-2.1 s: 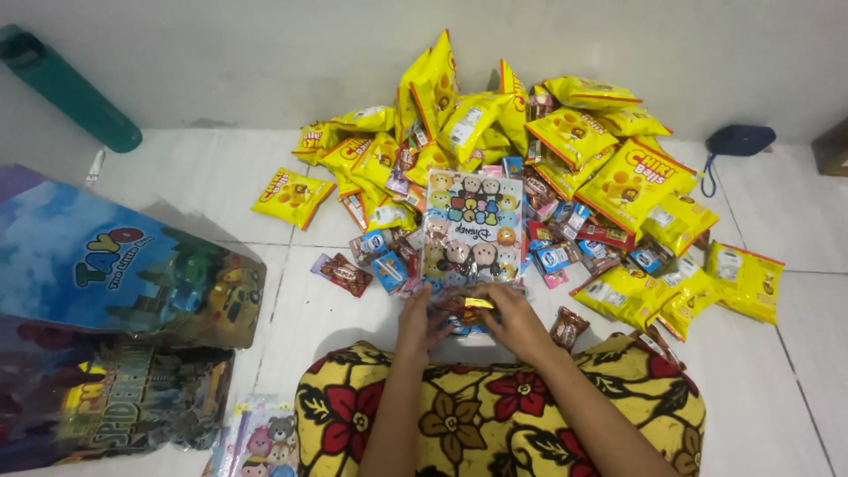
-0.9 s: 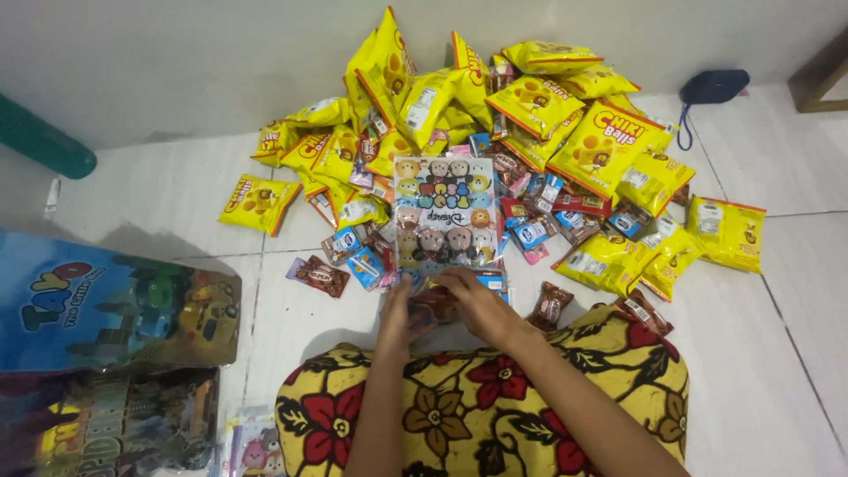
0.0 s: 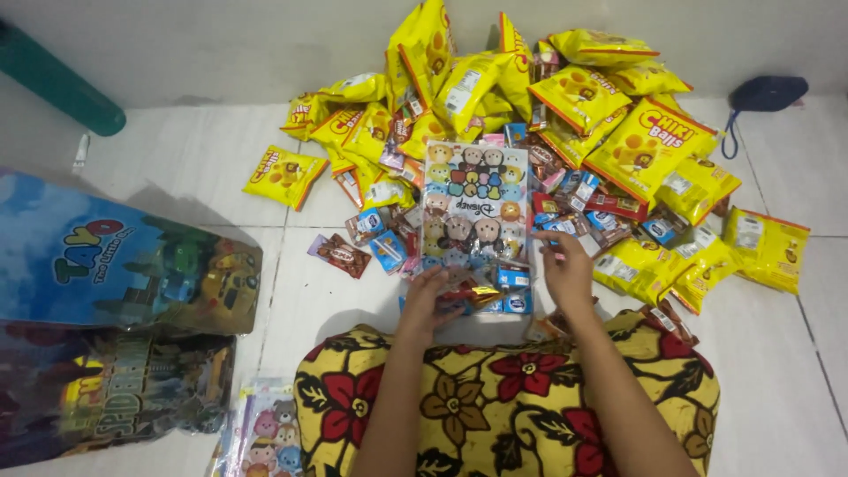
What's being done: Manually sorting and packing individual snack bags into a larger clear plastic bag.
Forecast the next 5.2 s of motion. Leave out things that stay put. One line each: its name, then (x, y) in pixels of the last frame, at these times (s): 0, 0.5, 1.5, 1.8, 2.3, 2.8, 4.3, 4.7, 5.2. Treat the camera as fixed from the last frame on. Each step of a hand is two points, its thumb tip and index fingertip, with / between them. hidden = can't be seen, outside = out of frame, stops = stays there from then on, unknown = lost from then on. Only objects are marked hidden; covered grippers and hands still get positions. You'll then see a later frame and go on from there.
bunch of small wrapped snacks: (472, 290) (470, 289) (477, 289) (477, 291) (477, 286) (493, 288) (476, 289) stops
small pink snack packet: (560, 250) (560, 250) (560, 250) (560, 250) (560, 250) (560, 250) (565, 248) (510, 258) hidden
left hand: (444, 273)/(439, 268) (447, 273)/(441, 269) (401, 196)/(401, 192) (410, 193)/(398, 196) (396, 186)/(395, 190) (483, 272)/(477, 271) (454, 315)/(458, 284) (459, 310)/(457, 279) (474, 310)/(461, 286)
right hand: (548, 250)/(537, 235) (543, 265)/(535, 251) (530, 248)/(512, 289) (527, 249)/(526, 297) (528, 248)/(520, 288) (543, 249)/(523, 284) (563, 259)/(563, 254) (506, 268)/(510, 245) (542, 267)/(540, 252)

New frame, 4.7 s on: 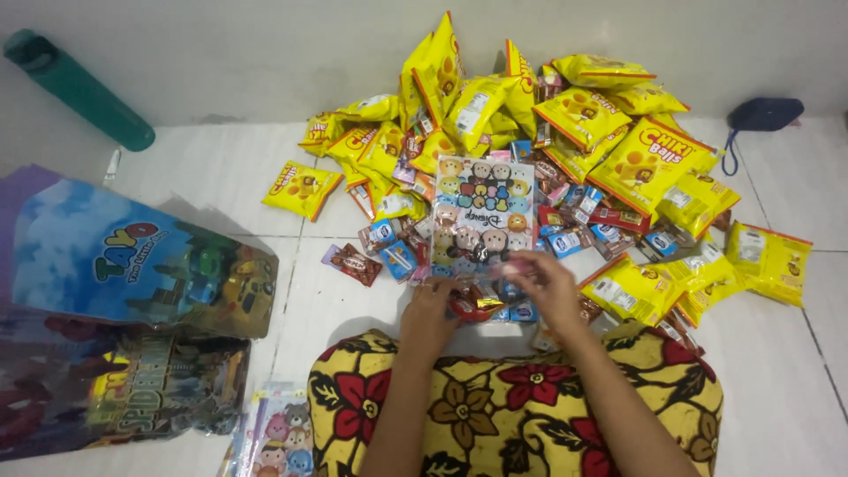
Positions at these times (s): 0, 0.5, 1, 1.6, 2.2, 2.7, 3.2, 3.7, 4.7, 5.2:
Disney Tsum Tsum plastic bag: (485, 220) (483, 224) (484, 222) (484, 224) (489, 229) (493, 227) (504, 251) (528, 255) (488, 230) (485, 193)
bunch of small wrapped snacks: (477, 302) (478, 302) (483, 296) (481, 292) (475, 267) (475, 262) hidden hidden hidden hidden
left hand: (461, 322)/(459, 291) (476, 321)/(463, 297) (468, 303)/(462, 298) (445, 290)/(450, 273) (431, 275)/(432, 273) (436, 268)/(435, 268) (441, 234)/(434, 229) (453, 203)/(445, 198) (483, 295)/(469, 284) (488, 285)/(476, 267)
right hand: (507, 280)/(510, 259) (542, 281)/(540, 266) (553, 292)/(546, 280) (535, 289)/(534, 285) (547, 269)/(546, 267) (549, 272)/(549, 266) (589, 232)/(592, 225) (630, 198)/(632, 196) (504, 307)/(518, 283) (527, 288)/(529, 271)

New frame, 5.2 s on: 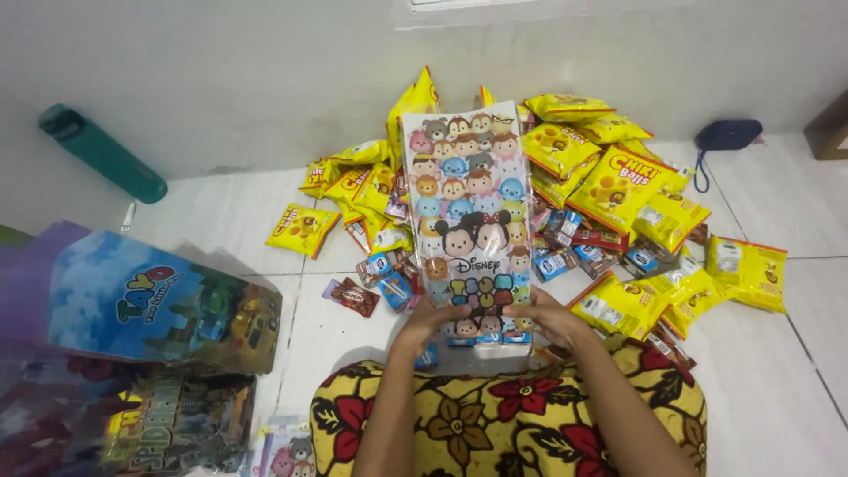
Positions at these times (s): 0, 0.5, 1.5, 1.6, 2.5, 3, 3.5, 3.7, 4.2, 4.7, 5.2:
Disney Tsum Tsum plastic bag: (470, 223) (480, 226) (496, 251) (497, 248) (489, 257) (522, 267) (515, 288) (519, 290) (515, 294) stops
yellow Chiki Balls snack bag: (619, 306) (619, 306) (619, 306) (619, 306) (638, 317) (703, 237) (764, 106) (697, 100) (639, 121) (624, 147) (583, 200)
left hand: (476, 307)/(465, 291) (482, 318)/(461, 295) (463, 298)/(451, 294) (465, 296)/(452, 286) (453, 277)/(417, 287) (472, 218)/(471, 196) (463, 232)/(474, 229) (473, 229)/(474, 228) (481, 244)/(489, 235) (486, 240)/(495, 235) (471, 230)/(463, 226)
right hand: (518, 309)/(520, 293) (508, 316)/(514, 296) (561, 312)/(569, 297) (579, 298)/(584, 293) (609, 329)/(642, 291) (678, 226)/(685, 224) (694, 121)/(701, 72) (648, 120)/(671, 69) (598, 146)/(631, 86) (598, 165)/(616, 110) (570, 219)/(577, 173)

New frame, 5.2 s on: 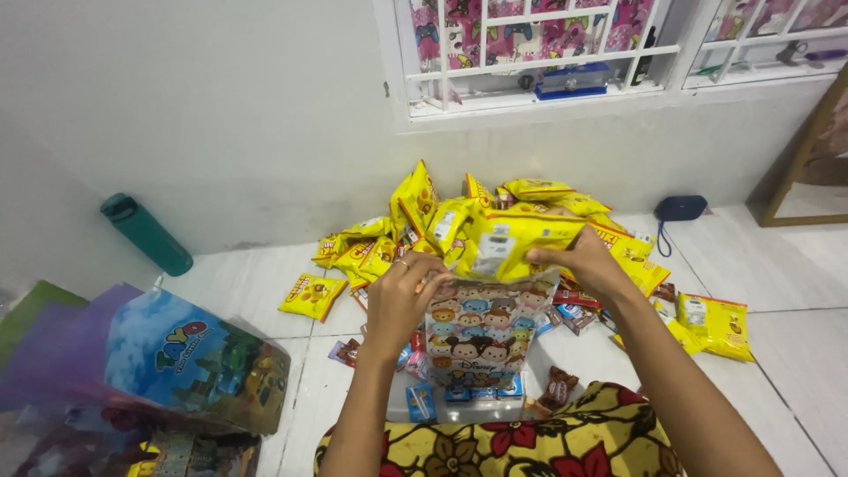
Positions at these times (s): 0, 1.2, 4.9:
Disney Tsum Tsum plastic bag: (484, 329) (460, 301) (14, 241)
left hand: (449, 276)/(443, 274) (437, 306)/(425, 297) (214, 312)/(209, 294)
right hand: (523, 267)/(527, 234) (520, 372)/(525, 367) (387, 417)/(380, 393)

